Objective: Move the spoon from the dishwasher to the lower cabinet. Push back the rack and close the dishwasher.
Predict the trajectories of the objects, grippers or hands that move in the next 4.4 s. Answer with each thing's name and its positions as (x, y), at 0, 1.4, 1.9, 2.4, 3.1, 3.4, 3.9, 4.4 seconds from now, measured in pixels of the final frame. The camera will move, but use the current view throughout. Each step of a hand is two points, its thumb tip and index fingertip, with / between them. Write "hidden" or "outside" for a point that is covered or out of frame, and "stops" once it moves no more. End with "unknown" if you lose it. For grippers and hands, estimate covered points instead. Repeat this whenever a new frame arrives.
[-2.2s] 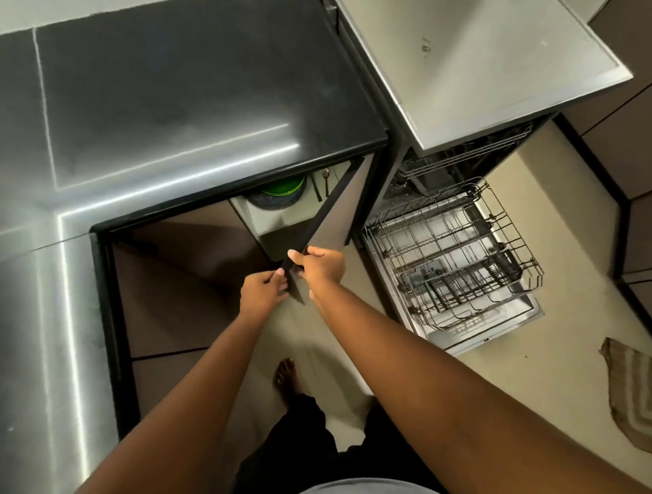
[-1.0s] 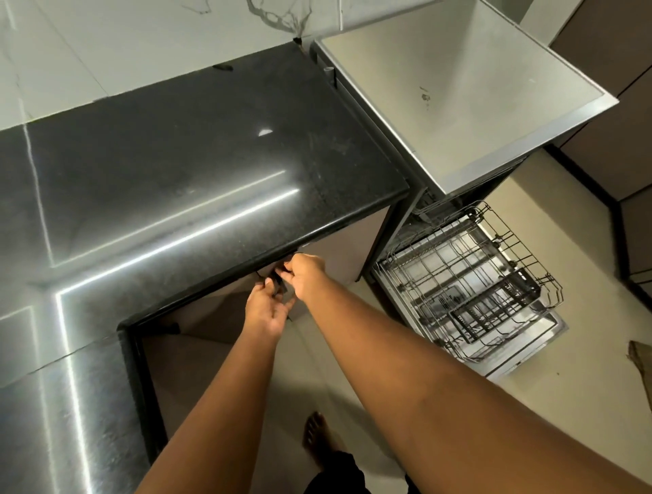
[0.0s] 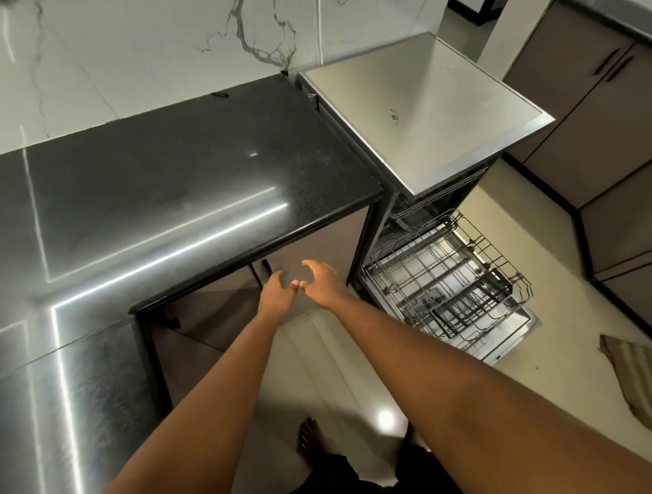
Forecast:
lower wire dishwasher rack: (446, 279) (446, 279) (446, 279) (447, 281) (422, 258) (408, 244) (389, 226) (384, 227)
left hand: (297, 281)/(279, 272) (585, 355)/(559, 333) (557, 338)/(531, 321) (531, 346)/(507, 322) (490, 314)/(472, 293) (464, 288)/(451, 268) (433, 260)/(425, 241) (432, 254)/(426, 238)
right hand: (299, 284)/(305, 263) (620, 357)/(613, 325) (576, 347)/(558, 317) (530, 341)/(512, 314) (493, 315)/(481, 284) (466, 288)/(456, 260) (440, 258)/(430, 234) (446, 258)/(432, 239)

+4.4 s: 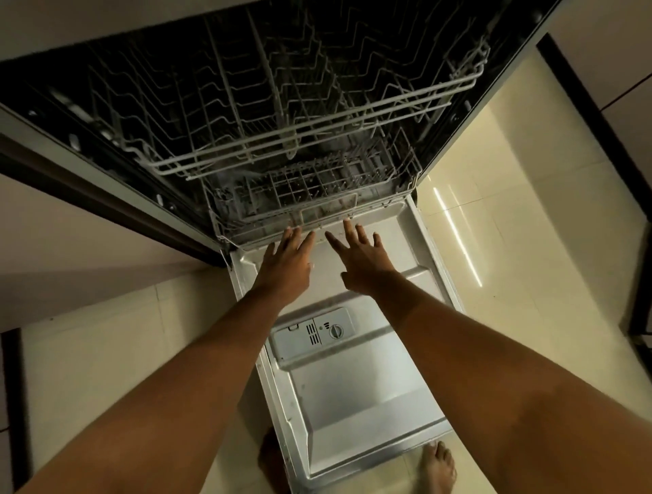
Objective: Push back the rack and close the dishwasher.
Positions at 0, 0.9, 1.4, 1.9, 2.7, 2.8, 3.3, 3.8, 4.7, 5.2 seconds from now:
stainless steel dishwasher door: (348, 328) (348, 328) (348, 328) (362, 331) (400, 371) (404, 363) (402, 291) (386, 207) (355, 128) (344, 118)
left hand: (310, 261)/(310, 226) outside outside/(372, 489) (350, 483)/(350, 477) outside outside (260, 488)/(252, 466) (175, 293)/(207, 302) (86, 56)/(80, 106) (92, 65)/(96, 88)
right hand: (347, 273)/(329, 229) (469, 477)/(461, 448) (458, 450)/(444, 450) (456, 429)/(439, 417) (566, 462)/(521, 449) (573, 456)/(529, 442) (609, 319)/(572, 323) (607, 139)/(565, 158) outside outside

